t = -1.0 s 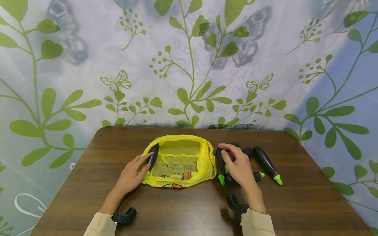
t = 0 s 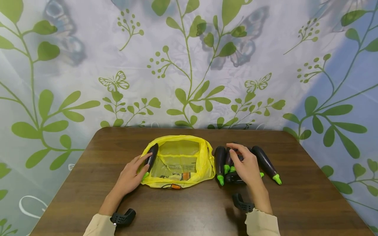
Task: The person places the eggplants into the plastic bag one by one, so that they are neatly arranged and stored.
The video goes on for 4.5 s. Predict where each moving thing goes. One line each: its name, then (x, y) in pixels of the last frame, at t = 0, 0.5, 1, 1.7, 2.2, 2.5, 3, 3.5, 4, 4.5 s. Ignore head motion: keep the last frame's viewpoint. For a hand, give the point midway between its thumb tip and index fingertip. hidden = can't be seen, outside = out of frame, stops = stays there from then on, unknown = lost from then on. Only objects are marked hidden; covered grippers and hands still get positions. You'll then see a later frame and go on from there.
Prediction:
right hand: (232, 148) (235, 148) (240, 147) (252, 147) (263, 148) (268, 150) (273, 154) (277, 158) (280, 160) (279, 160)

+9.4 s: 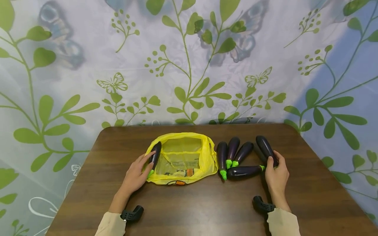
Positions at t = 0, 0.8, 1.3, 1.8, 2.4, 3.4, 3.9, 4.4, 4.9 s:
dark purple eggplant with green stem: (268, 152) (268, 150) (268, 149) (268, 149) (269, 149) (266, 148) (263, 148) (261, 149) (259, 148)

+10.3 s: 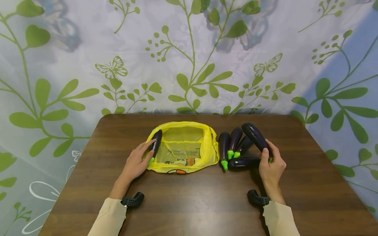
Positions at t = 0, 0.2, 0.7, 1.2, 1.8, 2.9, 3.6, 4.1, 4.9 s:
dark purple eggplant with green stem: (258, 140) (257, 139) (257, 139) (256, 139) (254, 140) (253, 140) (250, 140) (246, 140) (241, 140)
right hand: (270, 144) (270, 144) (270, 144) (268, 145) (267, 144) (265, 144) (262, 145) (257, 145) (250, 145)

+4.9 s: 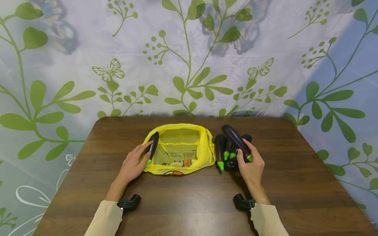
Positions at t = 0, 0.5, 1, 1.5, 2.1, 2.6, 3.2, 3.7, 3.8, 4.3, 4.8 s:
dark purple eggplant with green stem: (237, 140) (234, 140) (231, 139) (225, 138) (218, 138) (214, 138) (210, 139) (207, 139) (207, 139) (204, 139) (199, 142)
right hand: (246, 145) (242, 145) (239, 143) (232, 142) (225, 143) (220, 143) (216, 144) (214, 144) (214, 144) (211, 145) (206, 147)

